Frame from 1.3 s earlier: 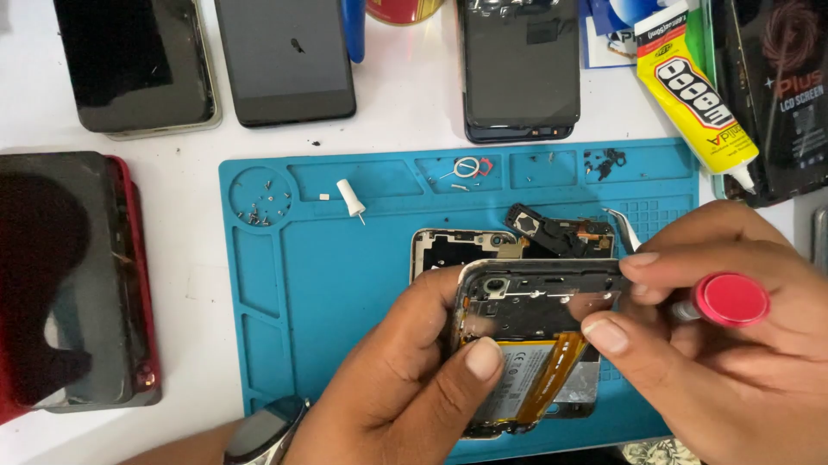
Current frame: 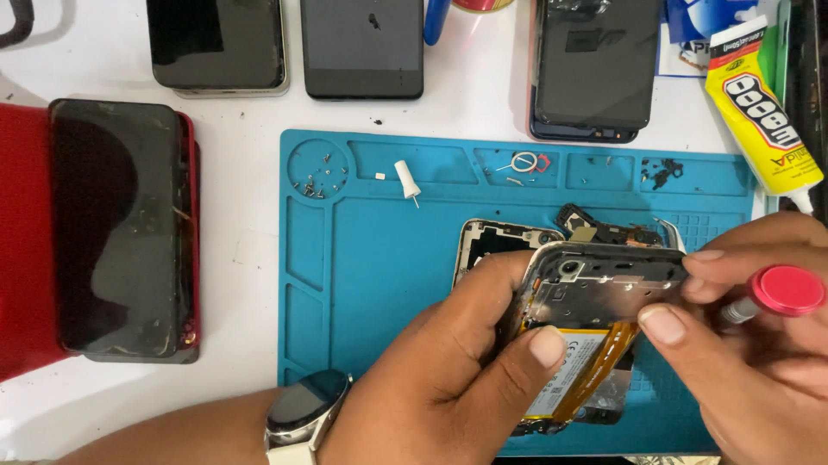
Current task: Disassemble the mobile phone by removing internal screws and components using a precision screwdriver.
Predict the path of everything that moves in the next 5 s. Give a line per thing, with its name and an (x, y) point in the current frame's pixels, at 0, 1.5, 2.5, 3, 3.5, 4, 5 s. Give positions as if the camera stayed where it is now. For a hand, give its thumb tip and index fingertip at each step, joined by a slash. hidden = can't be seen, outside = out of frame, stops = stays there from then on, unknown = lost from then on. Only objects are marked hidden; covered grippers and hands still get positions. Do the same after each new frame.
opened phone chassis with battery: (582, 342) (587, 343) (579, 332) (585, 334) (599, 349) (602, 350) (593, 336)
metal motherboard cover plate: (602, 289) (607, 299) (591, 360) (599, 358) (603, 327) (605, 320) (594, 358)
precision screwdriver with red cap: (748, 307) (755, 310) (709, 456) (801, 446) (784, 372) (773, 352) (789, 420)
left hand: (558, 331)/(586, 261) (570, 346)/(595, 277) (556, 371)/(603, 266) (580, 363)/(604, 274) (578, 380)/(612, 278) (579, 376)/(616, 288) (581, 361)/(605, 278)
right hand: (652, 305)/(700, 266) (664, 301)/(704, 281) (688, 438)/(678, 394) (661, 387)/(700, 376) (678, 330)/(724, 314) (676, 317)/(711, 298) (660, 374)/(705, 366)

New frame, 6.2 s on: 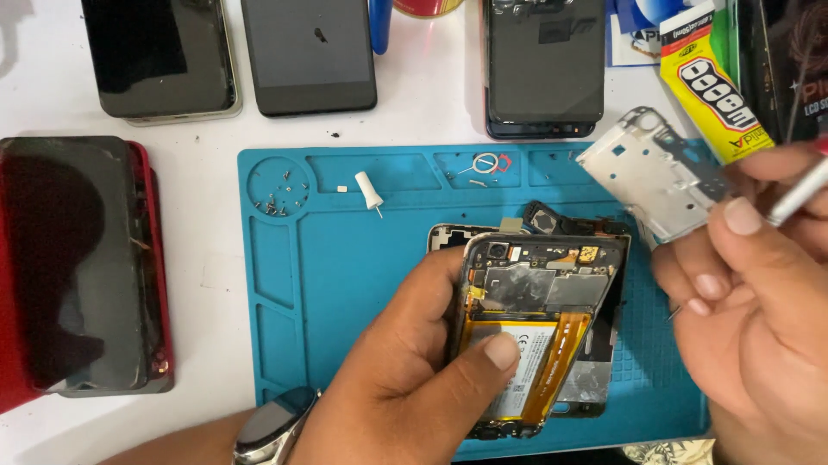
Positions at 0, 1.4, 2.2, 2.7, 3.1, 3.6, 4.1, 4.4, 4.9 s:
opened phone chassis with battery: (528, 333) (523, 340) (515, 335) (516, 337) (521, 337) (516, 352) (524, 347) (526, 355) (530, 356)
metal motherboard cover plate: (653, 174) (544, 277) (553, 267) (560, 265) (634, 181) (603, 192) (514, 222) stops
precision screwdriver with red cap: (792, 200) (687, 264) (681, 266) (686, 270) (759, 192) (711, 208) (659, 271) (657, 278) (658, 281)
left hand: (514, 342)/(535, 252) (509, 317)/(530, 255) (502, 310)/(530, 251) (509, 318)/(533, 261) (511, 320)/(532, 261) (495, 329)/(539, 265) (502, 337)/(542, 280) (486, 316)/(533, 277) (501, 348)/(538, 281)
right hand: (730, 213)/(748, 172) (627, 277)/(627, 246) (617, 275)/(645, 241) (613, 278)/(654, 252) (693, 198)/(715, 174) (661, 213)/(701, 168) (618, 269)/(618, 239) (610, 274)/(606, 249) (613, 275)/(605, 252)

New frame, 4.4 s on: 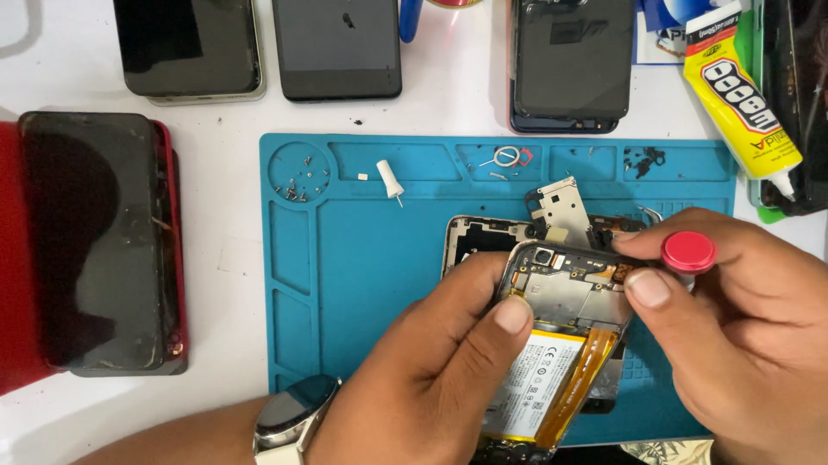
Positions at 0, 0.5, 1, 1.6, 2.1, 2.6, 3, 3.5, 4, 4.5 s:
opened phone chassis with battery: (554, 346) (557, 348) (554, 348) (554, 349) (552, 350) (521, 321) (540, 333) (545, 327) (541, 321) (470, 237)
precision screwdriver with red cap: (686, 274) (687, 277) (687, 286) (687, 289) (690, 295) (778, 215) (641, 291) (641, 261) (660, 262) (710, 221)
left hand: (525, 302)/(566, 267) (536, 336)/(571, 272) (527, 312)/(547, 324) (533, 318)/(565, 291) (523, 307)/(529, 329) (512, 273)/(536, 244) (543, 314)/(553, 254) (540, 317)/(553, 248) (538, 313)/(550, 260) (445, 221)/(442, 159)
right hand: (637, 268)/(633, 244) (641, 269)/(632, 247) (642, 280)/(633, 257) (643, 281)/(634, 255) (642, 289)/(631, 259) (716, 207)/(728, 166) (576, 312)/(578, 258) (576, 297)/(564, 254) (585, 294)/(587, 285) (632, 205)/(657, 176)

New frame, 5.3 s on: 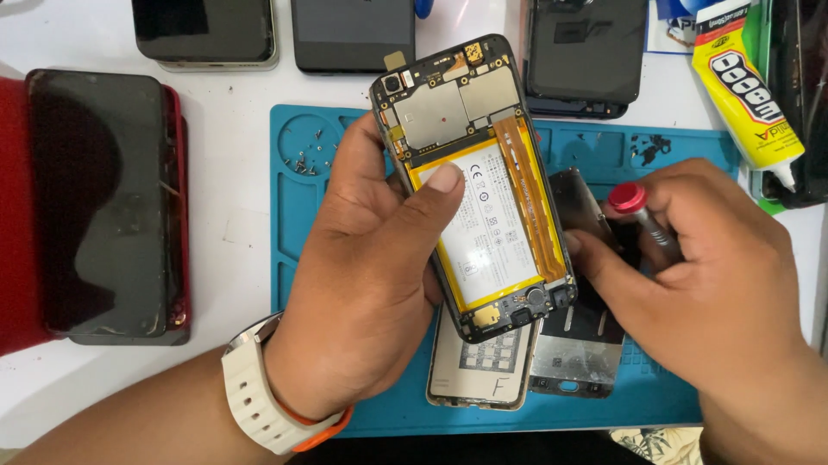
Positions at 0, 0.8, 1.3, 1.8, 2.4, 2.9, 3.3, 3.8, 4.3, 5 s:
opened phone chassis with battery: (476, 191) (473, 196) (487, 201) (491, 203) (505, 230) (554, 294) (562, 298) (563, 324) (553, 340) (546, 359)
metal motherboard cover plate: (578, 211) (660, 181) (688, 181) (669, 221) (643, 217) (609, 221) (583, 235) (585, 257) (582, 277) (577, 305)
precision screwdriver with red cap: (651, 229) (765, 191) (781, 202) (801, 262) (798, 266) (749, 264) (720, 263) (685, 258) (668, 255) (638, 273)
left hand: (451, 171)/(449, 114) (455, 179)/(457, 118) (468, 185)/(469, 124) (475, 187)/(480, 124) (495, 206)/(501, 160) (553, 284)/(569, 225) (546, 273)/(576, 215) (549, 290)/(583, 256) (539, 275)/(513, 309) (549, 288)/(501, 324)
right hand: (578, 238)/(623, 214) (710, 191)/(718, 164) (722, 200)/(738, 179) (715, 217)/(735, 217) (688, 244)/(737, 225) (638, 241)/(704, 197) (611, 244)/(665, 204) (605, 250)/(624, 217) (598, 271)/(598, 253) (584, 284)/(578, 294)

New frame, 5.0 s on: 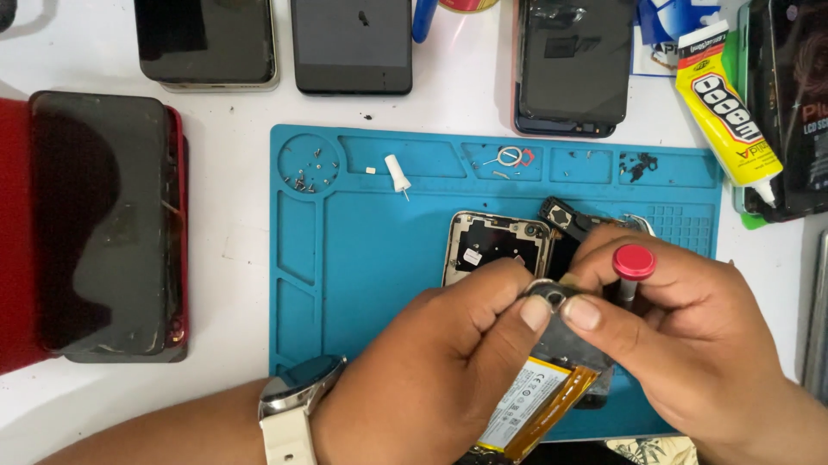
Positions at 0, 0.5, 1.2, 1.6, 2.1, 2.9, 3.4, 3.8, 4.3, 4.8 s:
opened phone chassis with battery: (541, 375) (552, 360) (542, 335) (555, 339) (562, 337) (561, 330) (559, 334) (544, 327) (497, 275) (470, 252)
metal motherboard cover plate: (569, 328) (576, 301) (563, 270) (572, 275) (576, 279) (572, 279) (574, 276) (558, 263) (505, 197) (473, 169)
precision screwdriver with red cap: (627, 289) (656, 271) (674, 254) (691, 264) (701, 272) (683, 273) (685, 271) (665, 270) (636, 281) (602, 280)
gold phone back cover: (494, 252) (494, 252) (494, 252) (494, 252) (494, 252) (494, 252) (494, 252) (494, 252) (494, 252) (524, 322)
left hand: (543, 306)/(497, 341) (538, 302)/(535, 323) (527, 276)/(544, 280) (535, 277)/(564, 263) (543, 277)/(568, 264) (540, 278)/(557, 257) (548, 291)/(566, 261) (529, 277)/(552, 257) (468, 211)/(488, 195) (436, 182)/(462, 173)
right hand: (576, 300)/(571, 310) (607, 290)/(592, 278) (630, 270)/(623, 263) (652, 285)/(634, 279) (660, 291)/(645, 286) (631, 289)/(624, 273) (631, 280)/(636, 284) (603, 284)/(620, 281) (589, 283)/(578, 298) (561, 273)/(584, 280)

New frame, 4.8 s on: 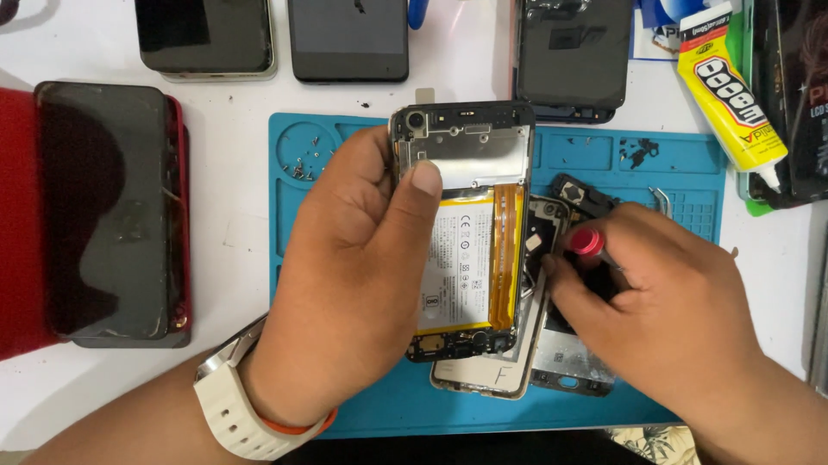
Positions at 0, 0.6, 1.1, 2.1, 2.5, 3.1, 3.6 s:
opened phone chassis with battery: (462, 232) (443, 216) (453, 225) (496, 263) (503, 280) (518, 295) (514, 290)
metal motherboard cover plate: (463, 149) (445, 131) (456, 143) (506, 191) (514, 206) (529, 232) (526, 227)
precision screwdriver with red cap: (600, 265) (666, 239) (697, 223) (700, 249) (691, 249) (662, 236) (651, 234)
gold phone back cover: (517, 304) (546, 272) (555, 253) stops
left hand: (425, 161)/(454, 154) (411, 143)/(437, 154) (427, 154)/(452, 154) (486, 204)/(505, 200) (493, 221)/(512, 210) (509, 241)/(523, 242) (511, 238)/(525, 236)
right hand: (559, 258)/(582, 265) (609, 219)/(613, 221) (653, 214)/(643, 207) (783, 235)/(695, 259) (757, 233)/(713, 228) (689, 205)/(641, 241) (681, 201)/(641, 220)

